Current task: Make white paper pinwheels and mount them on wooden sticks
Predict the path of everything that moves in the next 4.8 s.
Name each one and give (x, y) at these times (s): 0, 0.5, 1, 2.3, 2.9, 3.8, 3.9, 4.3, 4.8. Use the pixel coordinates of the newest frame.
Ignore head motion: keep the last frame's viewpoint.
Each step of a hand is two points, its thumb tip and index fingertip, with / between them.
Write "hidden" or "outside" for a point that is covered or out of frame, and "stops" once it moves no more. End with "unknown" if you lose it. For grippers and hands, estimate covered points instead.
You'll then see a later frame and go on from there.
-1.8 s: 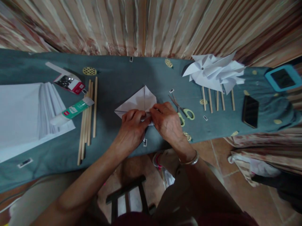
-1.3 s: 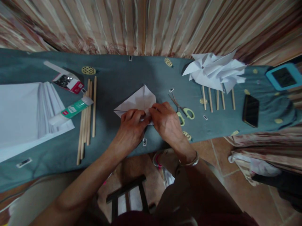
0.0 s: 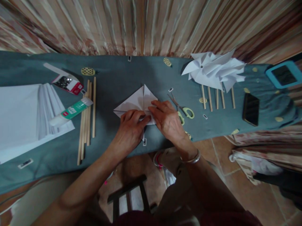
right hand: (153, 112)/(147, 109) (152, 113)/(146, 111) (151, 115)/(146, 112) (151, 114)/(145, 111) (161, 107)/(151, 98) (142, 82)/(133, 74) (140, 83)/(131, 76) (155, 112)/(144, 109) (150, 117)/(144, 114)

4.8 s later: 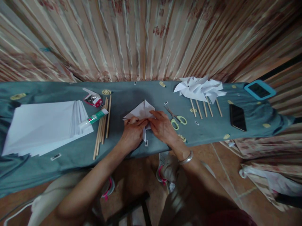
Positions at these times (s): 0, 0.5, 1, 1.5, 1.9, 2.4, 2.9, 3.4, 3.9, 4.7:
left hand: (141, 128)/(150, 122) (142, 127)/(151, 121) (141, 126)/(149, 119) (139, 122)/(147, 119) (127, 117)/(127, 110) (133, 116)/(133, 109) (139, 119)/(141, 112) (140, 118)/(143, 115) (138, 117)/(139, 110) (140, 107)/(146, 100)
right hand: (151, 123)/(147, 121) (152, 112)/(153, 103) (151, 112)/(152, 103) (150, 116)/(151, 104) (152, 113)/(155, 102) (143, 130)/(138, 124) (142, 135)/(137, 128) (142, 134)/(137, 129) (141, 134)/(136, 128) (150, 114)/(149, 107)

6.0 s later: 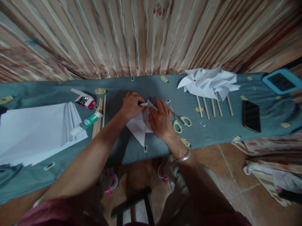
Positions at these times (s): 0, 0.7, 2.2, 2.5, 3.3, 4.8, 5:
left hand: (143, 106)/(145, 104) (142, 114)/(146, 115) (143, 116)/(145, 118) (143, 116)/(145, 118) (143, 117)/(144, 120) (144, 115)/(145, 118) (144, 116)/(145, 118)

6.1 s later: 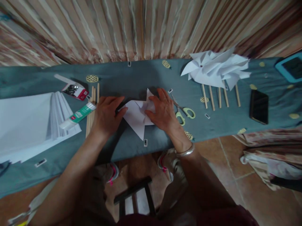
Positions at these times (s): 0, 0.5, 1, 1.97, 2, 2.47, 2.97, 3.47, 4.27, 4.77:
left hand: (126, 107)/(126, 99) (124, 123)/(127, 118) (118, 120)/(117, 107) (119, 115)/(117, 99) (119, 115)/(117, 98) (123, 114)/(113, 96) unknown

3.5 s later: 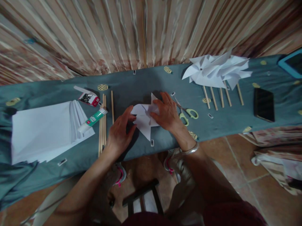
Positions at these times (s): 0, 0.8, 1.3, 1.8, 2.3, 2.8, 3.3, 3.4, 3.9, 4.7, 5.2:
left hand: (135, 125)/(133, 108) (140, 121)/(142, 120) (143, 121)/(144, 122) (151, 124)/(151, 124) (143, 125)/(154, 118) (143, 116)/(146, 118) (145, 115)/(146, 116) stops

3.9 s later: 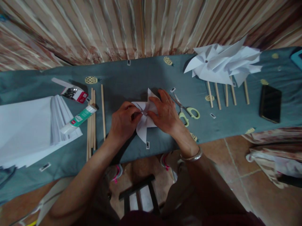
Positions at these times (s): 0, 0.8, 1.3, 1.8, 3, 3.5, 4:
white paper pinwheel: (145, 113) (145, 113) (145, 113) (144, 112) (144, 112) (143, 112) (134, 121)
left hand: (140, 113)/(141, 115) (141, 113)/(141, 115) (141, 114)/(142, 114) (139, 112)/(138, 111) (129, 125)/(131, 119) (131, 123)/(132, 119) (138, 130)/(136, 124)
right hand: (149, 110)/(148, 99) (151, 110)/(148, 98) (148, 111)/(148, 98) (147, 109)/(155, 87) (146, 110)/(152, 82) (144, 110)/(153, 83) (135, 119)/(142, 85)

